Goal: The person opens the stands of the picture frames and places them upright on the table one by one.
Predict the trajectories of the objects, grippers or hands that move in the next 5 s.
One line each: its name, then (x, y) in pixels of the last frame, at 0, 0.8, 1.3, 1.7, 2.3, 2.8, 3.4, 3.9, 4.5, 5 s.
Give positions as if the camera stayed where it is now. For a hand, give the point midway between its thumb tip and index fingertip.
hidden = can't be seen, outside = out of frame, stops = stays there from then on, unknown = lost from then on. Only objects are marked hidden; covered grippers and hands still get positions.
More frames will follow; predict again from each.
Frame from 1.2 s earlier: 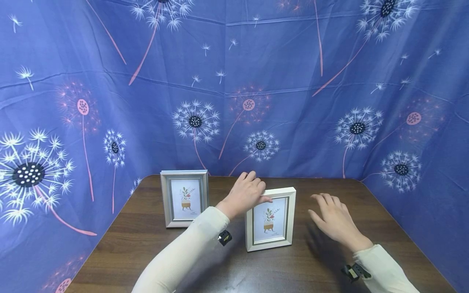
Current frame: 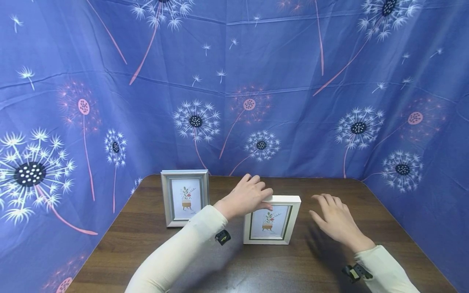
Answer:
white picture frame: (270, 221) (271, 219) (272, 219) (274, 220) (277, 223) (279, 225) (281, 225) stops
left hand: (275, 204) (271, 206) (268, 207) (269, 209) (266, 209) (266, 212) (267, 213) (266, 213) (268, 213) (270, 214)
right hand: (318, 206) (318, 206) (316, 207) (312, 207) (310, 209) (307, 210) (302, 214) (294, 217) (290, 218) (287, 217)

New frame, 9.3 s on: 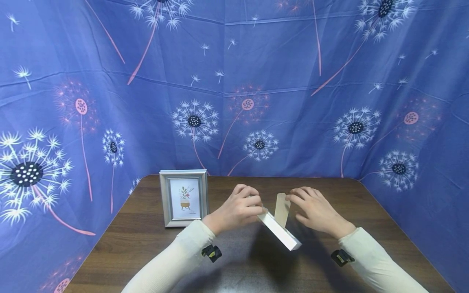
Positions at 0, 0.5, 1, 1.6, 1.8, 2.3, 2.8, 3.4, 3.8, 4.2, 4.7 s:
white picture frame: (278, 227) (276, 225) (273, 223) (270, 220) (268, 218) (265, 215) (261, 214) stops
left hand: (269, 216) (266, 211) (264, 209) (266, 208) (266, 207) (265, 202) (264, 198) (261, 195) stops
right hand: (297, 208) (304, 205) (310, 204) (314, 205) (315, 207) (311, 211) (307, 214) (302, 220) (296, 226) (292, 231) (287, 231)

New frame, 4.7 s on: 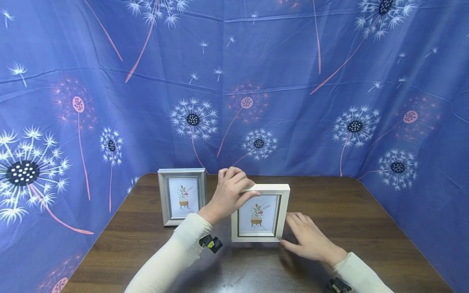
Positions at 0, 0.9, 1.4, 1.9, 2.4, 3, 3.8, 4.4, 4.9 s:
white picture frame: (259, 213) (257, 216) (257, 216) (257, 215) (255, 208) stops
left hand: (261, 192) (259, 188) (259, 188) (259, 184) (258, 179) (259, 177) (257, 177) (258, 180) (260, 180)
right hand: (286, 230) (283, 232) (284, 235) (285, 232) (282, 227) (281, 223) stops

